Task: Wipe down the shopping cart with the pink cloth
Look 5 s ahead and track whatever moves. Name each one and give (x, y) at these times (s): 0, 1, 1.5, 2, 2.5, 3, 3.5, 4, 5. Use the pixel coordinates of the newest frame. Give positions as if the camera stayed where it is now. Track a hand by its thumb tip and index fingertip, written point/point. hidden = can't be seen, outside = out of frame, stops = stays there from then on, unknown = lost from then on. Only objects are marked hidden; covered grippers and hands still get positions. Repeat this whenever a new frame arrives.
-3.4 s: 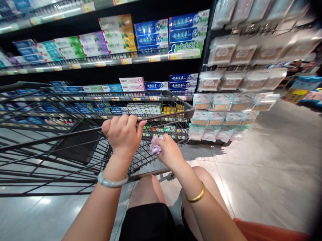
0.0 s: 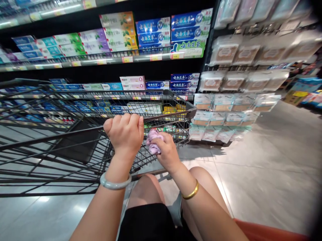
pink cloth: (154, 141) (174, 136) (173, 138) (167, 138) (164, 145) (165, 144) (167, 143) (171, 142) (160, 150)
left hand: (143, 119)/(137, 125) (147, 140)/(148, 127) (148, 138)/(148, 126) (145, 144)/(146, 139) (142, 147)/(141, 146) (141, 147)/(138, 142) (141, 147)/(141, 144) (141, 148)/(139, 144) (143, 148)/(140, 144)
right hand: (160, 145)/(154, 140) (174, 141)/(171, 136) (172, 143)/(170, 138) (169, 143)/(168, 138) (169, 148)/(166, 142) (168, 148)/(167, 142) (168, 148)/(167, 142) (169, 146)/(170, 141) (163, 153)/(161, 147)

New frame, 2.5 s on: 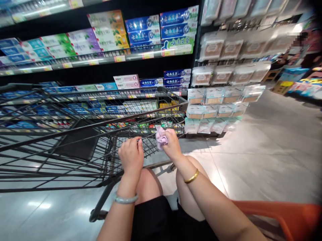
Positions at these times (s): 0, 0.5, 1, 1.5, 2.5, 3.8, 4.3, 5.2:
pink cloth: (161, 137) (162, 136) (164, 135) (167, 135) (158, 143) (126, 133) (144, 122) (120, 115)
left hand: (140, 140)/(140, 139) (139, 140)/(136, 136) (140, 141)/(139, 138) (140, 142)/(138, 139) (142, 142)/(139, 138) (142, 147)/(142, 144) (127, 148)/(124, 146) (85, 143)/(81, 137)
right hand: (165, 140)/(163, 135) (165, 140)/(163, 135) (165, 140)/(163, 134) (166, 138)/(166, 134) (160, 145)/(158, 140) (130, 136)/(123, 136) (142, 127)/(139, 123) (122, 122)/(112, 117)

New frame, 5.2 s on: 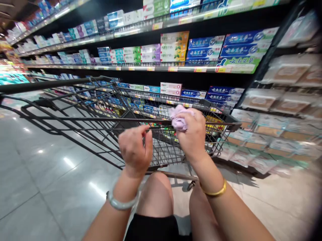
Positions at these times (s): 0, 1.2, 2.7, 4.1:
pink cloth: (180, 118) (162, 136) (175, 160) (161, 122)
left hand: (150, 134)/(149, 127) (153, 117)/(149, 123) (155, 117)/(152, 123) (139, 114)/(134, 120)
right hand: (178, 124)/(174, 118) (163, 139)/(159, 135) (178, 169)/(175, 166) (159, 130)/(158, 126)

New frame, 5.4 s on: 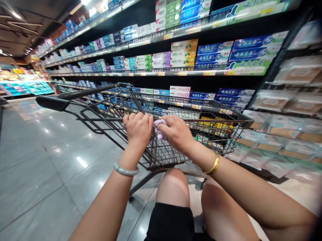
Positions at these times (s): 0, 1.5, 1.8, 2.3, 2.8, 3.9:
pink cloth: (160, 128) (166, 142) (156, 136) (148, 135) (141, 133) (154, 153)
left hand: (153, 118)/(150, 123) (161, 120)/(155, 125) (142, 118)/(137, 126) (139, 119)/(134, 128) (138, 122)/(136, 129) (139, 125)/(140, 125)
right hand: (161, 133)/(159, 129) (164, 144)/(161, 141) (156, 140)/(153, 135) (143, 139)/(144, 133) (141, 137)/(140, 132) (152, 161)/(152, 154)

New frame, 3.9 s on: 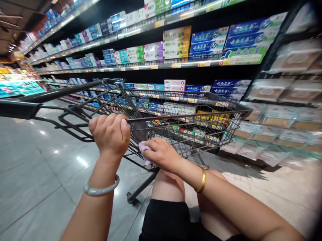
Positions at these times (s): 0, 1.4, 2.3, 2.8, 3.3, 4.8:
pink cloth: (145, 151) (166, 141) (155, 158) (167, 160) (171, 151) (182, 142)
left hand: (124, 123)/(127, 122) (126, 120)/(125, 123) (125, 120)/(126, 121) (123, 119)/(124, 121) (123, 120)/(121, 122) (125, 120)/(121, 125)
right hand: (142, 159)/(142, 151) (169, 145)/(165, 143) (157, 163)/(155, 161) (167, 164)/(165, 162) (171, 155)/(168, 153) (185, 144)/(180, 141)

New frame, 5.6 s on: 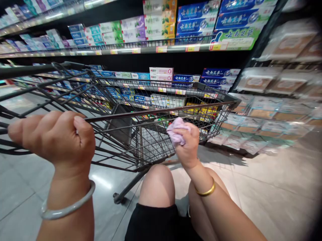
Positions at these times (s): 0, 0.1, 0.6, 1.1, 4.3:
pink cloth: (178, 132) (173, 132) (181, 132) (189, 123) (177, 108)
left hand: (89, 130)/(87, 128) (93, 132)/(89, 130) (101, 134)/(102, 129) (99, 133)/(101, 131) (136, 113)/(141, 108)
right hand: (177, 135)/(174, 130) (174, 136)/(171, 133) (181, 135)/(178, 130) (185, 124)/(185, 118) (182, 114)/(175, 110)

